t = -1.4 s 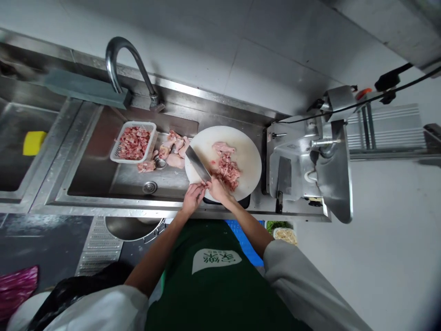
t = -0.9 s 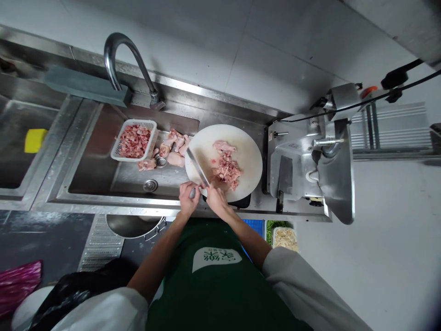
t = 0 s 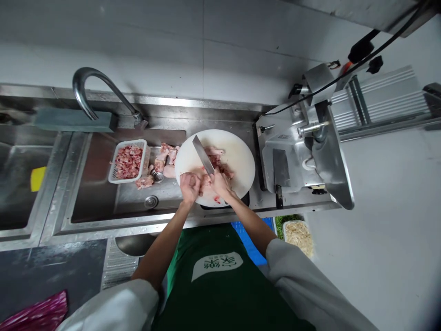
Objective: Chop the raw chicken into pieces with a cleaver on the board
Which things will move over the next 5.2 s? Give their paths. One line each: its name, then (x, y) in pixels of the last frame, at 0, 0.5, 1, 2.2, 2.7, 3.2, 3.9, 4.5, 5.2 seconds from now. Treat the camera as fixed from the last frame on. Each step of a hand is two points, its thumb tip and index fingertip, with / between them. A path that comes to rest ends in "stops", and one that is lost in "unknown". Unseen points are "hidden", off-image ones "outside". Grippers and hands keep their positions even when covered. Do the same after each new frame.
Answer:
steel cleaver: (205, 157) (202, 155) (206, 162) (256, 173) (252, 176) (254, 179) (251, 184) (229, 192) (133, 176)
small raw chicken piece: (197, 179) (204, 178) (206, 181) hidden hidden hidden hidden hidden hidden
pile of chopped chicken: (220, 171) (220, 171) (220, 171) (223, 178) (222, 176) (222, 176) (220, 179) (217, 175) (129, 163)
left hand: (199, 176)/(200, 178) (206, 183)/(208, 184) (207, 181)/(207, 180) (226, 170)/(225, 172) (216, 164)/(210, 164) (205, 160)/(198, 157) (226, 176)/(226, 169) (233, 182)/(229, 171) (123, 161)/(119, 154)
right hand: (212, 176)/(213, 174) (209, 173)/(211, 171) (212, 177)/(214, 174) (256, 188)/(255, 188) (254, 192)/(252, 193) (255, 194)/(254, 196) (250, 195)/(251, 197) (226, 198)/(224, 198) (139, 186)/(138, 185)

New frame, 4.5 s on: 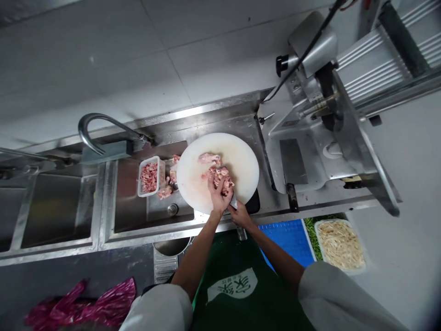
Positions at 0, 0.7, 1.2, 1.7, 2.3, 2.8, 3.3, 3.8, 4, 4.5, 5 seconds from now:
steel cleaver: (231, 198) (142, 193) (208, 192) (249, 206) (218, 192) (182, 187) (246, 193) (248, 187) (249, 186) (206, 170) (208, 140)
pile of chopped chicken: (221, 179) (147, 179) (148, 177) (148, 177) (148, 177) hidden hidden hidden hidden hidden hidden
raw chicken wing: (209, 158) (209, 158) (209, 158) (209, 158) (209, 158) (209, 158) (208, 157) (194, 163) (196, 171) (196, 190) (191, 190)
left hand: (231, 188)/(225, 176) (132, 182)/(130, 176) (157, 175)/(160, 171) (223, 171)/(229, 164) (212, 181)/(212, 171) (136, 165)/(138, 161) (211, 159)/(208, 153) (194, 165)/(195, 161) (200, 176)/(194, 182) (197, 203)/(199, 204) (178, 215)/(181, 216)
right hand: (227, 205)/(226, 205) (147, 202)/(148, 201) (202, 206)/(210, 213) (245, 218)/(248, 224) (211, 205)/(211, 205) (187, 205)/(188, 205) (244, 217)/(247, 210) (251, 208)/(251, 208) (253, 206)/(251, 209) (210, 193)/(210, 192) (200, 189)/(204, 184)

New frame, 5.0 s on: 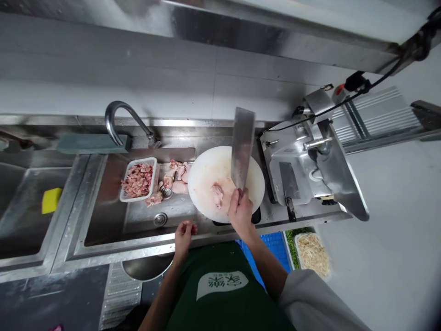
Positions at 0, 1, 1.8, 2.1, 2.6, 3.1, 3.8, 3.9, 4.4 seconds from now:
steel cleaver: (242, 152) (222, 168) (216, 175) (220, 177) (228, 181) (244, 201) (235, 207) (231, 201) (230, 205)
raw chicken wing: (218, 195) (217, 196) (213, 195) (213, 197) (213, 195) (226, 199) (219, 191) stops
left hand: (193, 221)/(191, 223) (218, 207)/(214, 209) (218, 203)/(215, 205) (209, 205)/(206, 206) (214, 204)/(215, 199) (225, 192)/(225, 192) (225, 206)/(227, 206) stops
right hand: (230, 194)/(228, 190) (226, 184)/(224, 187) (222, 196)/(222, 190) unknown

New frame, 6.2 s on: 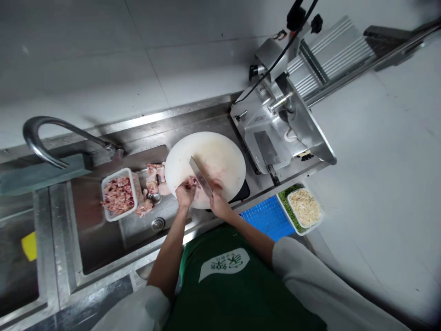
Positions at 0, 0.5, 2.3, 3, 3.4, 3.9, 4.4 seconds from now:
steel cleaver: hidden (214, 179) (185, 175) (237, 171) (237, 171) (215, 152) (215, 167)
raw chicken wing: (192, 183) (182, 177) (188, 187) (211, 183) (210, 183) (208, 182) (203, 184)
left hand: (194, 184)/(194, 184) (183, 178)/(182, 177) (196, 194)/(199, 191) (207, 194)/(216, 192) unknown

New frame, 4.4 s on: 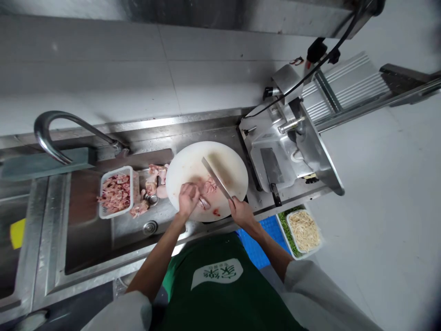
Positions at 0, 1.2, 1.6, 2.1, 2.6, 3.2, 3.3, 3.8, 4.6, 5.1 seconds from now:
steel cleaver: (218, 180) (205, 193) (195, 178) (202, 192) (196, 180) (213, 188) (212, 189) (195, 190) (195, 195) (186, 183)
raw chicken wing: (203, 197) (196, 197) (196, 200) (191, 195) (190, 199) (197, 195) (197, 198) (193, 203) (191, 205) (189, 208)
left hand: (198, 188)/(200, 189) (201, 201)/(203, 198) (192, 203)/(193, 203) (197, 202)/(200, 202) (192, 208)/(192, 205) (201, 202)/(203, 198) (201, 204)/(200, 198) (195, 210)/(195, 206) (195, 210)/(197, 208) (188, 214)/(189, 211)
right hand: (230, 202)/(230, 205) (215, 211)/(214, 212) (205, 205)/(203, 200) (212, 210)/(212, 213) (206, 207)/(203, 201) (221, 204)/(220, 206) (220, 205)/(219, 207) (207, 208)/(206, 210) (206, 210)/(204, 211) (199, 209)/(196, 205)

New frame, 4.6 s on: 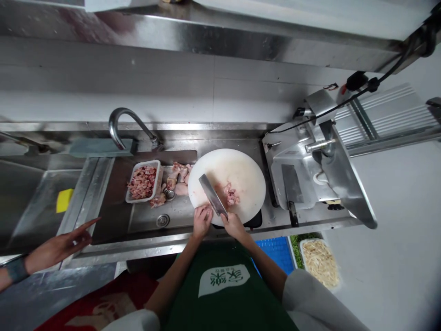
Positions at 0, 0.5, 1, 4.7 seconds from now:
steel cleaver: (214, 197) (209, 184) (219, 199) (240, 197)
right hand: (222, 214)/(219, 215) (218, 211)/(214, 206) (227, 215)/(225, 217) (242, 213)/(242, 218)

